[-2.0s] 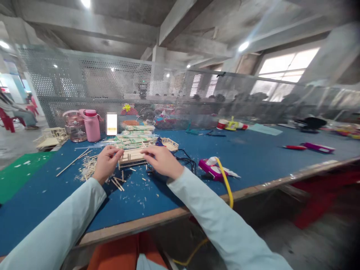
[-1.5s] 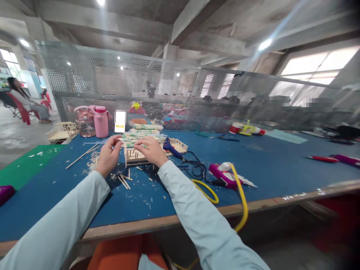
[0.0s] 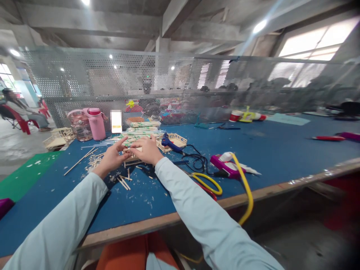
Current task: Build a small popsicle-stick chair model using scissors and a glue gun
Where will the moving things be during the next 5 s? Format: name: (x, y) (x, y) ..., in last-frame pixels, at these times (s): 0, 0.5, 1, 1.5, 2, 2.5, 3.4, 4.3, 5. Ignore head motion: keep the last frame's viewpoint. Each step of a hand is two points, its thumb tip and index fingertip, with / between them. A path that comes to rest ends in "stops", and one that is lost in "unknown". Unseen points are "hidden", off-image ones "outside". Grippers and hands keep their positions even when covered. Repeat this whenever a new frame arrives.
red and yellow handled scissors: (206, 191) (206, 191) (206, 191) (206, 191) (206, 191) (206, 191) (206, 191) (206, 191) (191, 183)
short wooden stick: hidden hidden hidden hidden (129, 152) (130, 150) (131, 148) (130, 148) (149, 177)
left hand: (132, 153)/(128, 137) (129, 155)/(128, 138) (126, 156)/(125, 136) (125, 154)/(124, 154) (128, 154)/(127, 154) (131, 154)/(122, 132) (132, 154)/(125, 134) (130, 151)/(126, 137) (152, 171)/(147, 178)
right hand: (129, 149)/(129, 151) (128, 149)/(129, 152) (128, 149)/(129, 151) (128, 149)/(129, 151) (129, 149)/(129, 151) (128, 150)/(128, 150) (133, 151)/(130, 147) (135, 147)/(135, 148) (189, 179)/(185, 168)

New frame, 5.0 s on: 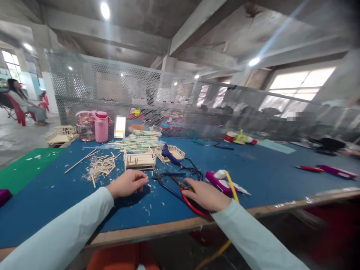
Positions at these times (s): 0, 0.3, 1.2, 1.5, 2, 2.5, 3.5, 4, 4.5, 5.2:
red and yellow handled scissors: (188, 195) (197, 197) (157, 181) (156, 180) (156, 181) (158, 181) (159, 168) (151, 173) (150, 174) (150, 176)
short wooden stick: (148, 184) (150, 185) (141, 171) (142, 171) (142, 171) (146, 168) (141, 163) (142, 163) stops
left hand: (152, 179)/(146, 185) (153, 180)/(150, 185) (144, 173)/(143, 178) (143, 172)/(141, 178) (142, 171)/(141, 179) (143, 169)/(143, 174) (142, 160)/(140, 168) (145, 161)/(142, 164) (146, 162)/(142, 165) (142, 165)/(141, 169)
right hand: (185, 191)/(182, 180) (204, 205)/(192, 186) (146, 191)/(150, 173) (144, 190)/(147, 173) (144, 191)/(147, 173) (148, 182)/(150, 182) (147, 165)/(149, 167) (143, 176)/(138, 170) (143, 178)/(137, 169) (140, 176)/(139, 179)

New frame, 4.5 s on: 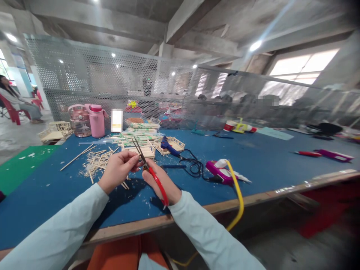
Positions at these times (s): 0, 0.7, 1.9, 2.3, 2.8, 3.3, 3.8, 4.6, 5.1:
red and yellow handled scissors: (148, 167) (149, 170) hidden (201, 187) stops
short wooden stick: (141, 157) (140, 159) (134, 152) (122, 134) (128, 149) (133, 149) stops
left hand: (144, 155)/(140, 159) (141, 158)/(140, 163) (140, 155)/(134, 149) (120, 135)/(122, 133) (131, 156)/(129, 138) (132, 153)/(129, 137) (131, 153)/(128, 135) (129, 156)/(130, 135) (129, 155)/(129, 135)
right hand: (141, 172)/(135, 163) (138, 170)/(138, 172) (134, 154)/(133, 155) (131, 149)/(131, 150) (129, 151)/(128, 151) (141, 151)/(133, 146) (135, 151)/(130, 148) (128, 150)/(129, 150) (131, 151)/(129, 149)

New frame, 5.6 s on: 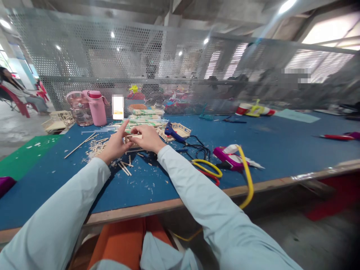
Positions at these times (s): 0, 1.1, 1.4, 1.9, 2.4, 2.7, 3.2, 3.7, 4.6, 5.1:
red and yellow handled scissors: (206, 173) (206, 173) (206, 173) (194, 170) (207, 170) (175, 146) (145, 148) (147, 150) (153, 151) (154, 152)
short wooden stick: (134, 137) (130, 135) (131, 132) (135, 134) (141, 137) (144, 139) (140, 136) (141, 139) (143, 137) (144, 138)
left hand: (132, 142)/(129, 120) (126, 139)/(121, 118) (127, 136)/(124, 115) (134, 132)/(134, 123) (147, 140)/(141, 131) (149, 140)/(145, 138) (142, 134)/(140, 136) (142, 137)/(141, 138) (142, 133)/(141, 146) (142, 137)/(144, 144)
right hand: (131, 138)/(131, 136) (131, 137)/(127, 134) (137, 136)/(128, 131) (188, 170)/(189, 168) (213, 176)/(200, 165) (164, 150)/(168, 148) (148, 154)/(139, 150) (149, 156)/(138, 149) (150, 157)/(136, 147) (152, 158)/(136, 147)

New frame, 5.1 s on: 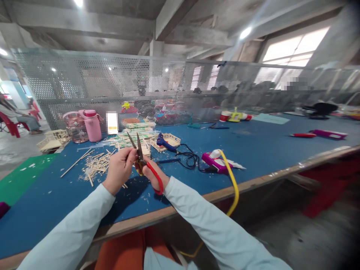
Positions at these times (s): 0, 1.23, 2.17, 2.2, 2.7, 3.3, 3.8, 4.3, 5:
red and yellow handled scissors: (143, 163) (143, 164) (177, 175) (178, 175) (192, 180) (197, 180) stops
short wooden stick: (137, 151) (136, 151) (133, 150) (131, 148) (113, 139) (127, 147) stops
left hand: (134, 150)/(137, 156) (135, 151)/(137, 153) (132, 149)/(134, 153) (128, 147)/(131, 151) (111, 140)/(111, 139) (128, 149)/(122, 138) (119, 156)/(119, 137) (127, 154)/(124, 137) (127, 154)/(123, 136)

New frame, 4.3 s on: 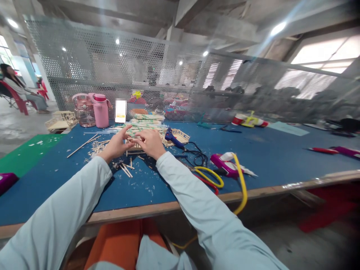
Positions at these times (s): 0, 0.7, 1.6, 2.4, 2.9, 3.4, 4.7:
wooden stick chair model: (136, 146) (136, 146) (136, 146) (144, 141) (141, 135) (138, 140) (141, 140)
blue glue gun: (173, 139) (173, 139) (173, 139) (184, 126) (174, 134) (169, 128) (174, 126)
left hand: (134, 144)/(132, 127) (134, 144)/(132, 126) (132, 146)/(132, 127) (132, 145)/(129, 143) (131, 138)/(128, 144) (124, 143)/(124, 147) (138, 157)/(133, 147)
right hand: (135, 138)/(134, 137) (133, 139)/(134, 139) (148, 137)/(140, 126) (179, 129)/(179, 132) (169, 137)/(166, 127) (164, 135)/(162, 125) (173, 126)/(166, 133)

